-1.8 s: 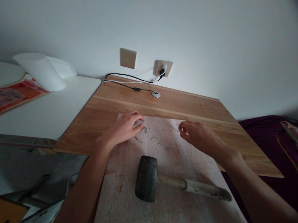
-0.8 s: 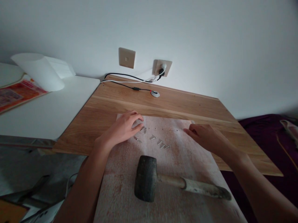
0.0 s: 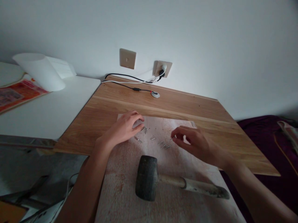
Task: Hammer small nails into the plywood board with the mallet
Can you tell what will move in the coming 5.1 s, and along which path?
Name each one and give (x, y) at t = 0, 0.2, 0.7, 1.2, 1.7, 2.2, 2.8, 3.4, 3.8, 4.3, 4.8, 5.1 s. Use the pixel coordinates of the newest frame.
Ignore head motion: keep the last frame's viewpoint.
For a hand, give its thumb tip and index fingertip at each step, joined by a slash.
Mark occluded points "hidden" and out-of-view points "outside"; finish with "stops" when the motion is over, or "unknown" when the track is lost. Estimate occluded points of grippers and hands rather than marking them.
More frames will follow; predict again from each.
small silver nail: (143, 129) (143, 129) (143, 129) (143, 128) (144, 126) (140, 124) (138, 123) (136, 123) (136, 123) (136, 123) (136, 126) (135, 126)
small silver nail: (171, 138) (155, 143) (156, 145) (156, 145) (156, 145) (156, 145) hidden hidden hidden hidden hidden hidden
left hand: (143, 124)/(143, 122) (142, 125)/(143, 122) (142, 124)/(143, 125) (142, 129)/(146, 130) (140, 126)/(145, 126) (137, 125)/(142, 125) (135, 124)/(140, 125) (136, 124)/(138, 126) (136, 124)/(138, 126) (135, 124)/(137, 126) (135, 127)/(137, 128) (132, 128)/(137, 127)
right hand: (174, 138)/(172, 141) (157, 146)/(153, 145) (178, 169)/(171, 167) (167, 175)/(160, 171) (165, 176)/(159, 172) (165, 175)/(159, 170) (165, 172)/(159, 171) stops

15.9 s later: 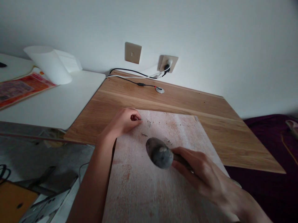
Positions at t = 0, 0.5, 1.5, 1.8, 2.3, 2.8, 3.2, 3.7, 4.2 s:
black rubber mallet with wooden handle: (165, 155) (159, 113) (155, 116) (156, 116) (156, 121) (156, 118) (156, 118) (161, 115) (156, 117)
right hand: (172, 162)/(169, 164) (158, 119)/(161, 123) (156, 122)/(156, 119) (158, 122)/(157, 119) (156, 127)/(157, 127) (157, 125)/(159, 126) (157, 125)/(158, 126) (159, 120)/(169, 128) (156, 123)/(161, 128)

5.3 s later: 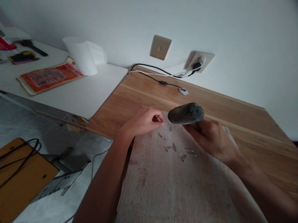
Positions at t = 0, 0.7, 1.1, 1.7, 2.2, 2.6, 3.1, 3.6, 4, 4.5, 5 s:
black rubber mallet with wooden handle: (190, 116) (186, 120) (187, 118) (186, 119) (187, 117) (183, 119) (180, 120) (180, 119) (181, 120) stops
right hand: (185, 124)/(200, 135) (184, 127)/(196, 136) (184, 126)/(197, 136) (183, 127)/(195, 136) (184, 126)/(198, 136) (179, 126)/(188, 135) (179, 128)/(189, 136) (178, 127)/(189, 135) (180, 127)/(192, 136) (178, 128)/(188, 135) (180, 127)/(194, 137)

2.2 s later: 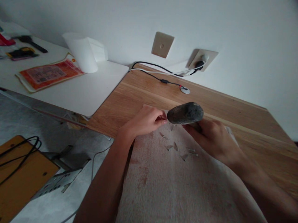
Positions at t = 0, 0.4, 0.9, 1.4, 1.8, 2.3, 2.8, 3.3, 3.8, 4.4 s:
black rubber mallet with wooden handle: (189, 116) (185, 118) (182, 119) (182, 118) (183, 119) stops
right hand: (186, 125)/(201, 135) (181, 125)/(190, 135) (180, 127)/(191, 135) (180, 126)/(191, 135) (181, 126)/(194, 135) (180, 127)/(189, 135) (182, 127)/(196, 136) (181, 127)/(193, 136) (182, 127)/(194, 137) (181, 127)/(190, 136)

